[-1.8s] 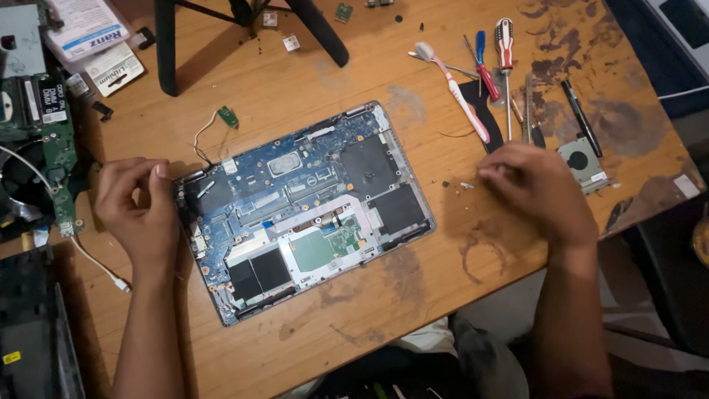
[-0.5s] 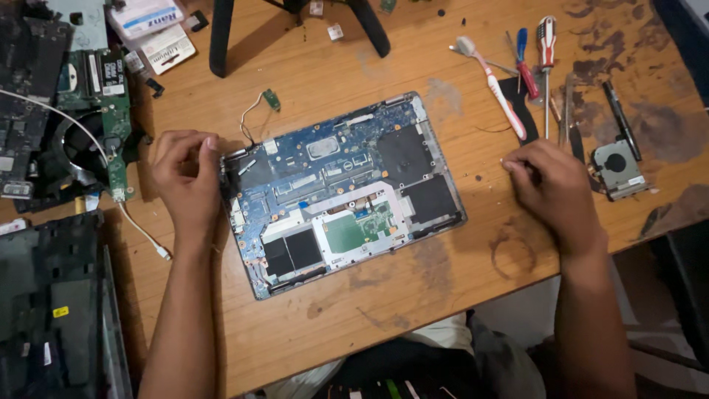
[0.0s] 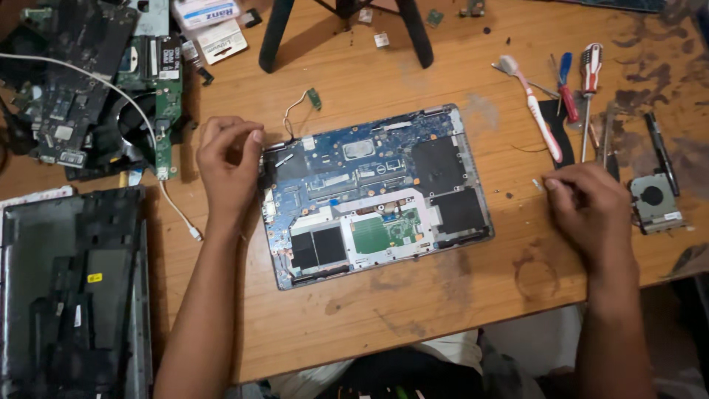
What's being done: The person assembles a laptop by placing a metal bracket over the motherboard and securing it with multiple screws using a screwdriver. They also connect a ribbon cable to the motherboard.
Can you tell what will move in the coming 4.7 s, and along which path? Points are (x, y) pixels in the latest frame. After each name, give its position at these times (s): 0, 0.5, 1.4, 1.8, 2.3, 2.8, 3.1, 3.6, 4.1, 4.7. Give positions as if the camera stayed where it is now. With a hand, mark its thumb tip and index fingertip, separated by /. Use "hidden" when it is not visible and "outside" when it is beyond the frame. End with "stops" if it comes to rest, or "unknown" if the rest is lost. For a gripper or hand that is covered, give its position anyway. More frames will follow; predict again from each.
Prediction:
white ribbon cable with blue tab: (388, 197) (388, 197) (349, 204) hidden hidden hidden (336, 204) stops
left hand: (258, 137)/(258, 130) (219, 152)/(212, 151) (329, 207)/(326, 205) (324, 204)/(316, 205) (324, 203)/(318, 202) (322, 201)/(312, 205) (318, 198)/(309, 194) stops
right hand: (550, 179)/(553, 177) (547, 182)/(554, 184) (359, 210)/(363, 201) (342, 207)/(344, 199) (337, 203)/(337, 193) (335, 203)/(339, 195) (337, 205)/(339, 199) (336, 206)/(336, 199) (334, 203)/(333, 196) (331, 202)/(336, 192)

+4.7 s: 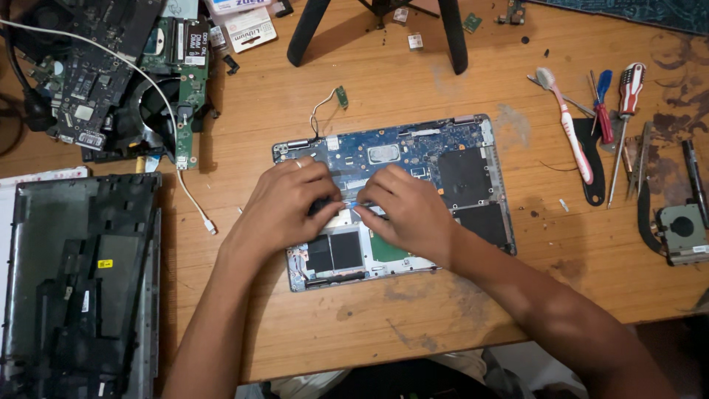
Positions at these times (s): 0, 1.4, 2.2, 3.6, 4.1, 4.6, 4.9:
right hand: (356, 213)/(363, 204) (355, 215)/(363, 208) (367, 221)/(361, 210) (364, 224)/(364, 212) (364, 226)/(363, 213) (372, 218)/(368, 209) (371, 226)/(360, 212)

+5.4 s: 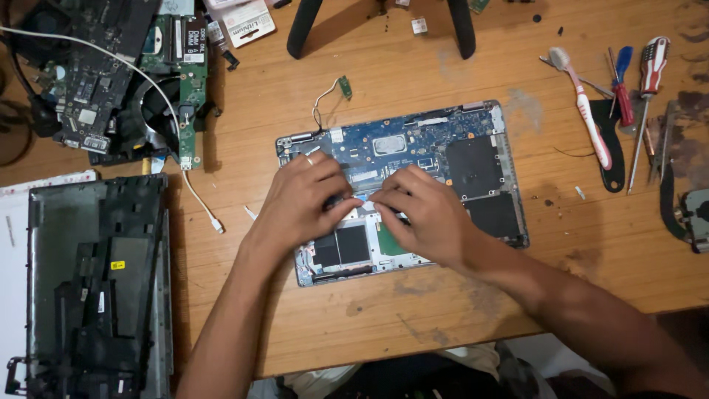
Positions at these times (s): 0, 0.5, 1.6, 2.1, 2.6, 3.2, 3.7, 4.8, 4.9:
white ribbon cable with blue tab: (370, 206) (379, 204) (384, 203) (383, 202) (384, 202) (383, 202) (415, 195) stops
left hand: (358, 206)/(343, 197) (355, 206)/(343, 196) (352, 205)/(358, 193) (351, 203)/(359, 199) (353, 206)/(357, 197) (357, 197)/(352, 186) (357, 195)/(347, 187) (304, 158)/(294, 161) (296, 155)/(285, 158)
right hand: (379, 211)/(373, 202) (377, 227)/(363, 209) (378, 228)/(365, 205) (376, 227)/(363, 203) (375, 227)/(365, 203) (375, 229)/(362, 202) (406, 172)/(400, 163) (476, 116)/(473, 111) (480, 114)/(477, 109)

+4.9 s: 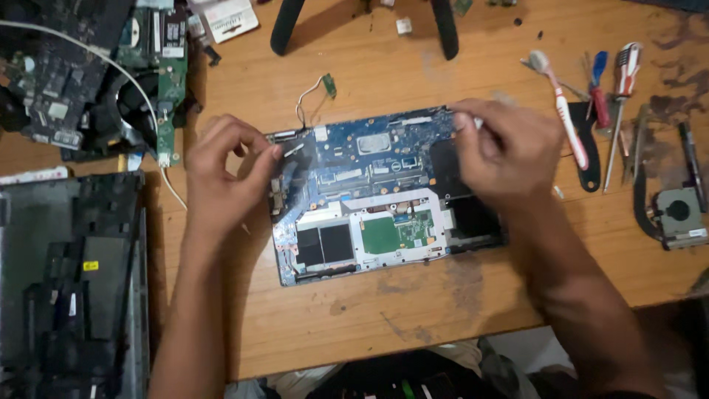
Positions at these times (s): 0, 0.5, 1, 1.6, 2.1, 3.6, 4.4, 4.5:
left hand: (275, 147)/(263, 150) (268, 186)/(256, 186) (275, 239)/(283, 221) (282, 271)/(287, 257) (285, 269)/(283, 252) (306, 255)/(302, 237) (272, 258)/(282, 252) (273, 263)/(283, 256)
right hand: (462, 107)/(459, 102) (481, 130)/(479, 124) (506, 117)/(498, 107) (671, 66)/(661, 55) outside outside (482, 121)/(484, 118) (443, 152)/(449, 149)

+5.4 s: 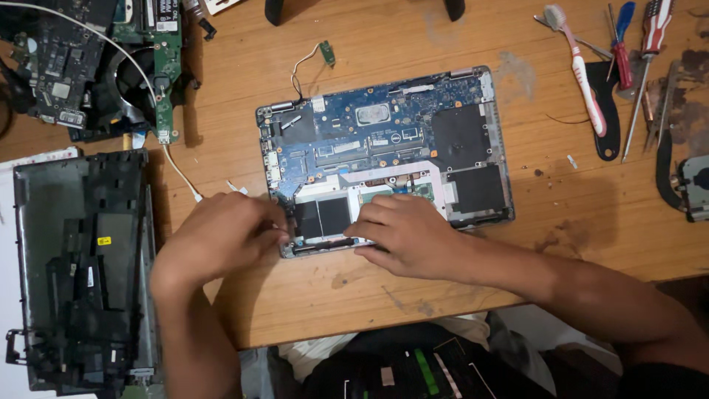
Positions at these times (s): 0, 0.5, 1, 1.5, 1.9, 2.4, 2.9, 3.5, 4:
left hand: (280, 240)/(282, 232) (284, 244)/(290, 235) (291, 239)/(262, 215) (291, 247)/(279, 237) (298, 246)/(282, 229) (304, 242)/(282, 237) (298, 240)/(284, 240) (315, 243)/(285, 244) (303, 238)/(286, 233)
right hand: (363, 255)/(353, 235) (365, 259)/(342, 241) (382, 256)/(343, 233) (381, 264)/(345, 234) (365, 268)/(346, 230) (365, 268)/(343, 230) (362, 261)/(352, 237) (347, 276)/(333, 245) (382, 232)/(376, 205)

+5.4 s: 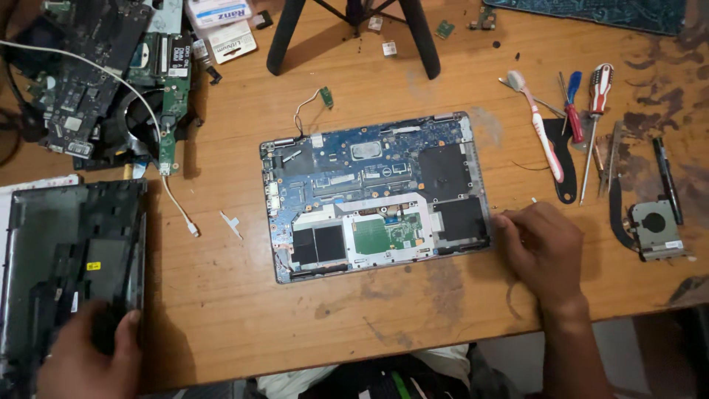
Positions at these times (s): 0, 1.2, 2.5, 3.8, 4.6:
black laptop inner frame bracket: (97, 286) hidden (486, 211) (354, 187) (355, 191)
right hand: (498, 216)/(503, 215) (499, 219)/(504, 219) (533, 185)/(520, 169) (466, 158)/(453, 144) (463, 166)/(456, 149)

